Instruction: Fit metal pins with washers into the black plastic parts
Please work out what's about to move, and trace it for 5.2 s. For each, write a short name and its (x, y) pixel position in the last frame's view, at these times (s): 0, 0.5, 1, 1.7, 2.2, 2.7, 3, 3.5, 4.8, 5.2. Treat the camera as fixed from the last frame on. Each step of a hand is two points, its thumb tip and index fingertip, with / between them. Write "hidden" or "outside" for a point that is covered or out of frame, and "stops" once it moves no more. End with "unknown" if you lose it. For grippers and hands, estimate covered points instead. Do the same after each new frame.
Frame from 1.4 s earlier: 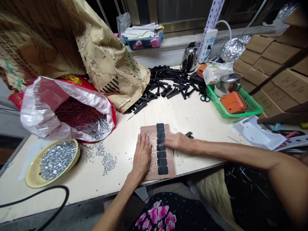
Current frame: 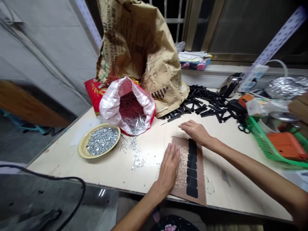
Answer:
black plastic part with metal pin: (173, 119) (176, 123) (181, 142) (182, 151) (190, 151) (203, 153) (202, 153) (194, 147) (199, 155) (211, 153)
left hand: (176, 159)/(179, 150) (143, 158)/(145, 154) (148, 156)/(148, 157) (167, 147)/(166, 146) (165, 143)/(164, 143) (165, 128)/(166, 125) (166, 125)/(167, 127) (182, 139)/(180, 141) (185, 148)/(182, 149) (184, 147)/(183, 143)
right hand: (185, 130)/(180, 129) (171, 124)/(170, 125) (172, 145)/(166, 141) (175, 150)/(168, 146) (185, 148)/(179, 144) (198, 150)/(193, 146) (199, 150)/(194, 147) (191, 144)/(186, 140) (192, 151)/(188, 150) (201, 148)/(199, 147)

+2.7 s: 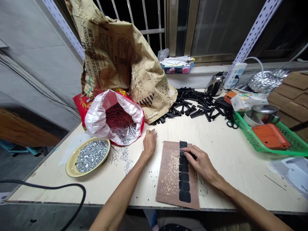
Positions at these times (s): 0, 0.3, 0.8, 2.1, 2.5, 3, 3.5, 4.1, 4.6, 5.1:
black plastic part with metal pin: (193, 155) (192, 155) (184, 151) (189, 158) (202, 155) (205, 151) (206, 162) (205, 150) (205, 175) hidden
left hand: (156, 134)/(157, 131) (157, 131)/(158, 132) (169, 145)/(169, 146) (172, 153)/(171, 154) (172, 152)/(172, 148) (176, 160)/(175, 149) (176, 160)/(175, 149) (176, 160)/(176, 149) (177, 160)/(175, 150) (177, 152)/(176, 146)
right hand: (187, 153)/(181, 150) (188, 153)/(182, 151) (178, 148)/(174, 145) (180, 156)/(177, 155) (190, 151)/(188, 150) (193, 162)/(192, 164) (193, 149)/(192, 145) (193, 158)/(193, 160) (192, 176)/(192, 176) unknown

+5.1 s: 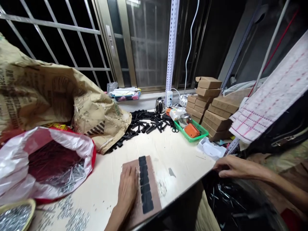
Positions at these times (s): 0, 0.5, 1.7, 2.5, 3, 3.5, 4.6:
bunch of black plastic parts: hidden hidden (147, 141) (156, 137) (149, 135) (144, 135) (131, 146)
left hand: (137, 172)/(137, 166) (145, 142)/(143, 140) (135, 142)/(137, 142) (153, 138)/(151, 138) (151, 139)/(150, 139) (146, 141)/(145, 140) (135, 140)/(135, 142)

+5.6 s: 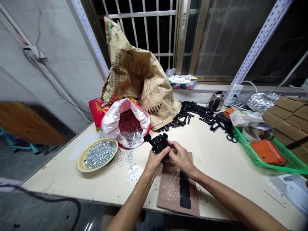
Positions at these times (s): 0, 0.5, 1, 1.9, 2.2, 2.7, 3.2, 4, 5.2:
bunch of black plastic parts: (158, 145) (114, 179) (110, 184) (123, 173) (119, 171) (120, 170) (119, 168) (104, 167) (115, 163)
thin metal pin: hidden hidden hidden (133, 154) (128, 154) (124, 152) (123, 149) hidden hidden
left hand: (170, 148)/(168, 143) (127, 180)/(127, 176) (123, 182)/(123, 177) (133, 176)/(133, 170) (132, 171)/(132, 167) (129, 170)/(128, 166) (130, 170)/(132, 166) (118, 167)/(120, 163) (124, 164)/(126, 163)
right hand: (168, 150)/(166, 144) (138, 162)/(135, 160) (120, 156)/(120, 155) (131, 158)/(133, 159) (127, 157)/(129, 157) (125, 158)/(125, 153) (124, 155)/(123, 149) (135, 133)/(135, 134) (137, 149)/(137, 149)

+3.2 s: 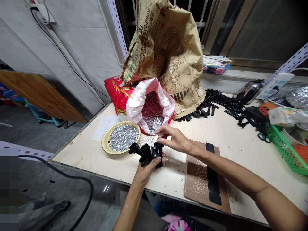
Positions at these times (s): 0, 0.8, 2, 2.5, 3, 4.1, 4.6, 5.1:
bunch of black plastic parts: (148, 154) (136, 152) (145, 148) (151, 145) (157, 153) (156, 142) (160, 143) (148, 141)
thin metal pin: hidden hidden (158, 132) (159, 134) (156, 139) hidden hidden hidden
left hand: (161, 158)/(161, 153) (150, 154)/(150, 150) (156, 151)/(155, 149) (161, 151)/(159, 151) (162, 160)/(160, 157) (164, 149)/(163, 150) (166, 150)/(163, 152) (157, 148)/(154, 150)
right hand: (159, 142)/(156, 136) (157, 119)/(157, 119) (160, 135)/(159, 136) (162, 133)/(161, 132) (161, 148)/(163, 149) (159, 112)/(159, 97) (160, 113)/(158, 115) unknown

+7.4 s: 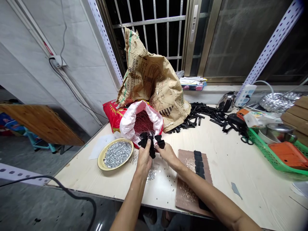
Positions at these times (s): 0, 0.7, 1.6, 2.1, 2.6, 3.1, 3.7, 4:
bunch of black plastic parts: (151, 143) (161, 145) (170, 140) (171, 146) stops
black plastic part with metal pin: hidden hidden (204, 156) (200, 158) (196, 175) (192, 164) (191, 167) (194, 167)
left hand: (154, 140)/(153, 137) (166, 142)/(164, 139) (166, 146)/(167, 137) (183, 147)/(186, 133) (193, 190)/(203, 179) (162, 173)/(164, 172) (176, 163)/(176, 162) (181, 162)/(180, 161)
right hand: (154, 146)/(154, 146) (161, 137)/(158, 141) (202, 153)/(198, 150) (193, 149)/(190, 152) (184, 160)/(181, 162) (185, 163)/(181, 162) (186, 165)/(181, 164) (189, 165)/(185, 164)

